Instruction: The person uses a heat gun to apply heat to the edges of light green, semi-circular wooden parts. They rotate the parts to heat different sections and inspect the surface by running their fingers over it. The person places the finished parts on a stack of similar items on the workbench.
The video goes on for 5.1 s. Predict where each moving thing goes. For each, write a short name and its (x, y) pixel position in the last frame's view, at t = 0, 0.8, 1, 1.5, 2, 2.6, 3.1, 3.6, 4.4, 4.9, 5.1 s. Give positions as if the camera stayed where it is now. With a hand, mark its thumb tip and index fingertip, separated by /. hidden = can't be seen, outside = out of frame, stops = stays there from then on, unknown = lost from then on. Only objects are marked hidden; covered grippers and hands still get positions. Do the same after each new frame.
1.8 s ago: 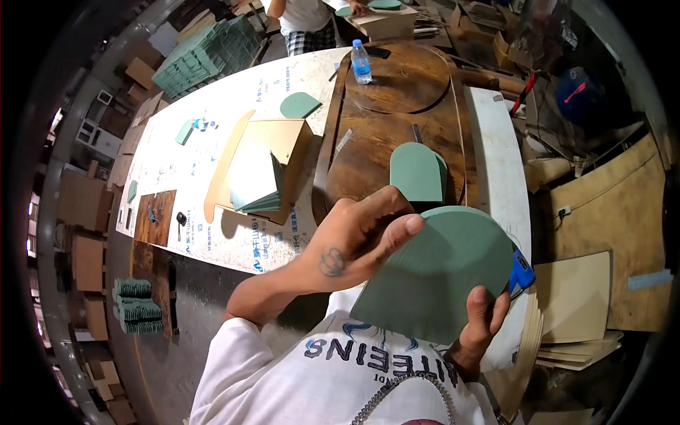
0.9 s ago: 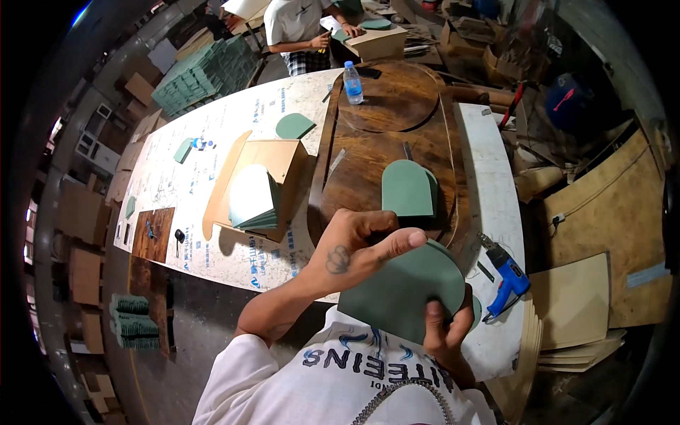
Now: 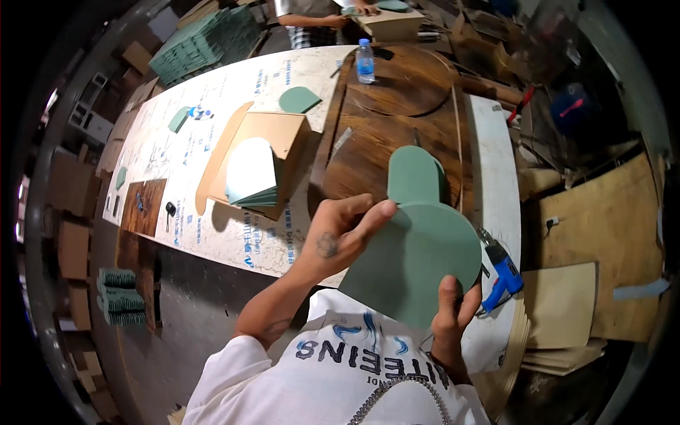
green arched wooden panel: (414, 261) (262, 169) (252, 171) stops
green arched wooden panel: (413, 174) (413, 174) (413, 174) hidden hidden (423, 173) (395, 203) (404, 211) (376, 196) (357, 195) (343, 192)
left hand: (390, 208)/(385, 226) (248, 248)/(252, 264) (253, 255)/(258, 264) (290, 257)/(291, 265) (286, 258)/(286, 265) (285, 252)/(288, 263) (329, 204)/(327, 215) (330, 213)/(327, 221) (250, 155)/(329, 143) (260, 159)/(312, 148) (249, 173)/(286, 156)
right hand: (451, 276)/(457, 247) (285, 148)/(294, 141) (299, 157)/(307, 147) (331, 159)/(333, 151) (334, 163)/(338, 159) (441, 182)/(443, 179) (430, 217)/(424, 207) (436, 230)/(433, 217) (470, 248)/(425, 220) (460, 228)/(388, 193) (409, 240)/(399, 204)

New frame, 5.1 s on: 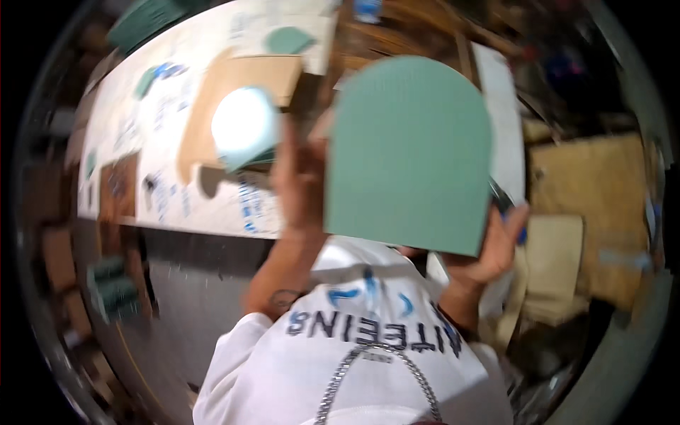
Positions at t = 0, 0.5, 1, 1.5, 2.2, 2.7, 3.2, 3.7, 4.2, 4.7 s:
green arched wooden panel: (409, 157) (318, 159) (316, 154) (332, 131) (476, 100) (489, 91) (489, 93) (506, 92) (474, 89) (459, 90)
left hand: (283, 133)/(337, 109) (273, 165)/(311, 141) (268, 167)/(304, 142) (290, 145)/(309, 140) (418, 87)/(431, 58) (444, 95)/(446, 45) (431, 64)/(433, 48) (450, 70)/(447, 49) (407, 74)/(431, 47) (390, 80)/(415, 48)
right hand: (498, 223)/(471, 174) (401, 120)/(393, 106) (407, 81)/(412, 70) (493, 165)/(500, 162) unknown

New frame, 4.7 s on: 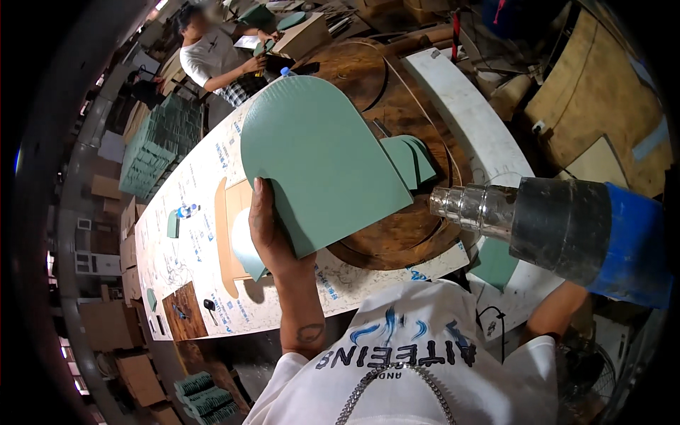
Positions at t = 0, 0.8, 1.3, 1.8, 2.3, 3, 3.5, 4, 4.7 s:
green arched wooden panel: (319, 165) (319, 169) (295, 185) (322, 172) (306, 201) (311, 192) (320, 189) (293, 208) (332, 214)
blue and black heat gun: hidden hidden (624, 190) (608, 210) (627, 179) (616, 201) (598, 228) (547, 196) (509, 214)
left hand: (265, 203)/(267, 169) (254, 210)/(266, 180) (273, 226)/(258, 199) (257, 221)/(254, 192) (258, 223)/(269, 204) (253, 230)/(265, 213) (253, 229)/(264, 217) (247, 241)/(255, 228) (287, 244)/(275, 228)

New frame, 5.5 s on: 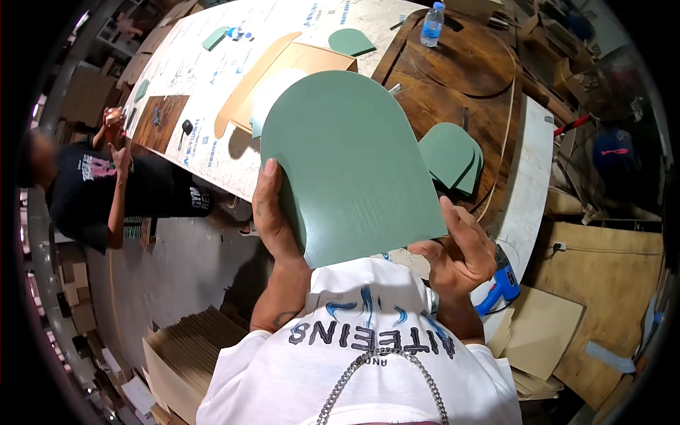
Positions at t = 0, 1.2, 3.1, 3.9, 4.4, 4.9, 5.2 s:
green arched wooden panel: (346, 172) (424, 167) (437, 194) (439, 218) (435, 248) (447, 199) (442, 194)
left hand: (270, 184)/(278, 153) (367, 185)/(377, 171) (309, 145)/(316, 162) (385, 177)/(386, 146) (334, 141)/(357, 164) (349, 187)/(376, 145) (377, 196)/(402, 182)
right hand: (407, 244)/(444, 197) (471, 184)/(463, 167) (474, 210)/(474, 186) (479, 232)/(476, 205) (468, 260)/(474, 241) (466, 224)/(471, 222) (471, 229)/(476, 206)

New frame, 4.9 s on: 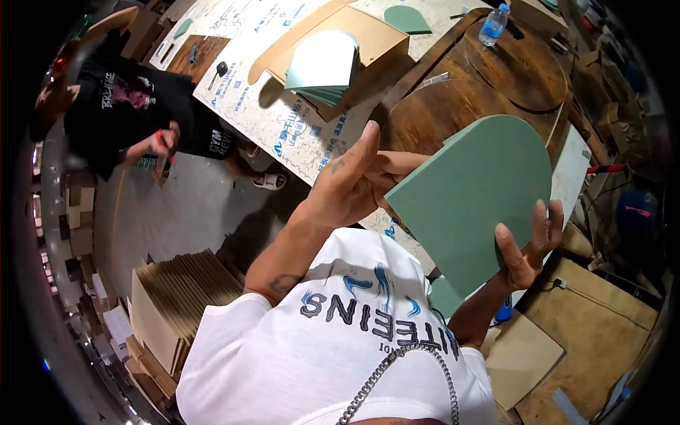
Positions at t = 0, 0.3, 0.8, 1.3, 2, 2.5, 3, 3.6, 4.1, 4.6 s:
green arched wooden panel: (476, 200) (471, 192) (437, 173) (387, 135) (297, 126) (305, 118) (306, 131) (311, 136) (258, 160) (227, 169)
left hand: (376, 156)/(416, 119) (404, 174)/(433, 167) (365, 203)/(394, 166) (303, 175)/(328, 156) (237, 185)/(265, 187) (237, 194)/(255, 204) (224, 197)/(244, 191) (224, 195)/(242, 195) (190, 192)/(206, 180) (163, 195)/(181, 176)
right hand: (486, 231)/(493, 231) (491, 239)/(503, 216) (484, 178)/(477, 162) (446, 136)/(445, 119) (331, 153)/(341, 119) (347, 165)/(374, 125) (355, 169)/(371, 146) (359, 172)/(358, 152) (284, 153)/(307, 126) (271, 172)/(250, 164)

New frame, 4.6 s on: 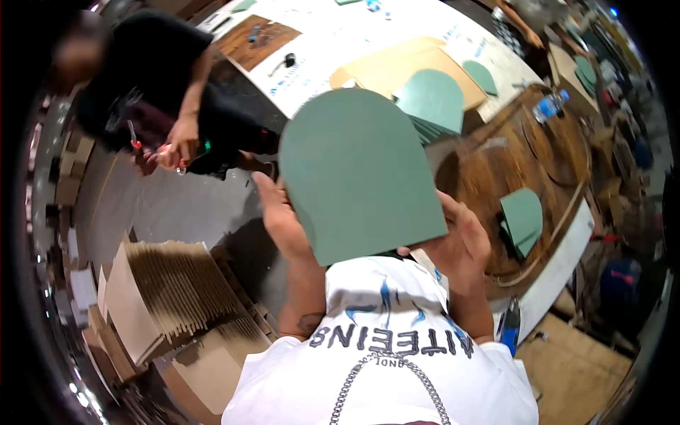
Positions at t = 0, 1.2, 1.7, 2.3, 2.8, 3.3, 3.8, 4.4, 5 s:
green arched wooden panel: (359, 178) (441, 99) stops
green arched wooden panel: (522, 217) (522, 217) (522, 217) (521, 211) (532, 243) (562, 271) (567, 274) (537, 253) (532, 243)
blue and black heat gun: (510, 327) (510, 327) (510, 327) (510, 327) (510, 327) (510, 327) (510, 327) (497, 332) (550, 319)
right hand: (472, 210)/(418, 188) (477, 151)/(468, 158) (522, 247)/(515, 245) (513, 234)/(502, 232) (524, 268)/(515, 270) (555, 328)/(550, 310) (554, 336)/(560, 321) (490, 341)/(489, 350) (536, 321)/(538, 324)

